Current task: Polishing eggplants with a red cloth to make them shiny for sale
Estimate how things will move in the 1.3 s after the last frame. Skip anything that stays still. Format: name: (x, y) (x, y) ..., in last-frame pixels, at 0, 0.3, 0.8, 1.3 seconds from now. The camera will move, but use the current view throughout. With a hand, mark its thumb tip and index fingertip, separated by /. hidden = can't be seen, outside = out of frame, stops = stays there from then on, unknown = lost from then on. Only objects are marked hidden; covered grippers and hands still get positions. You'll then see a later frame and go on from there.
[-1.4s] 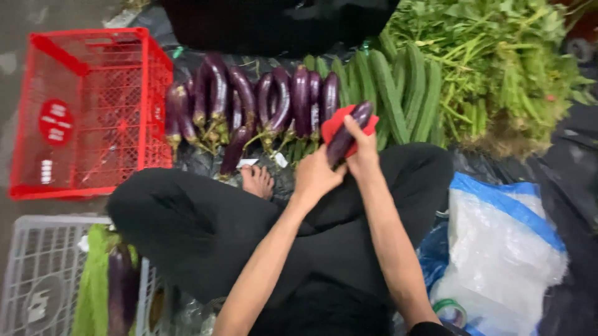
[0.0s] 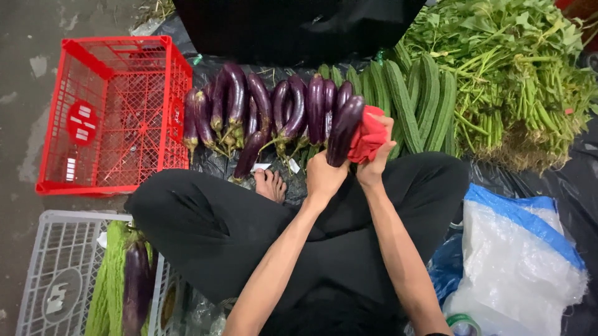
purple eggplant: (345, 130) (346, 132) (346, 134) (370, 151)
red cloth: (368, 134) (362, 139) (358, 143) (391, 143)
left hand: (344, 158)/(339, 166) (350, 164)/(341, 173) (355, 168)/(343, 175) (361, 207)/(339, 194)
right hand: (401, 146)/(367, 122) (364, 130)/(375, 96) (353, 137)/(354, 103) (378, 149)/(393, 98)

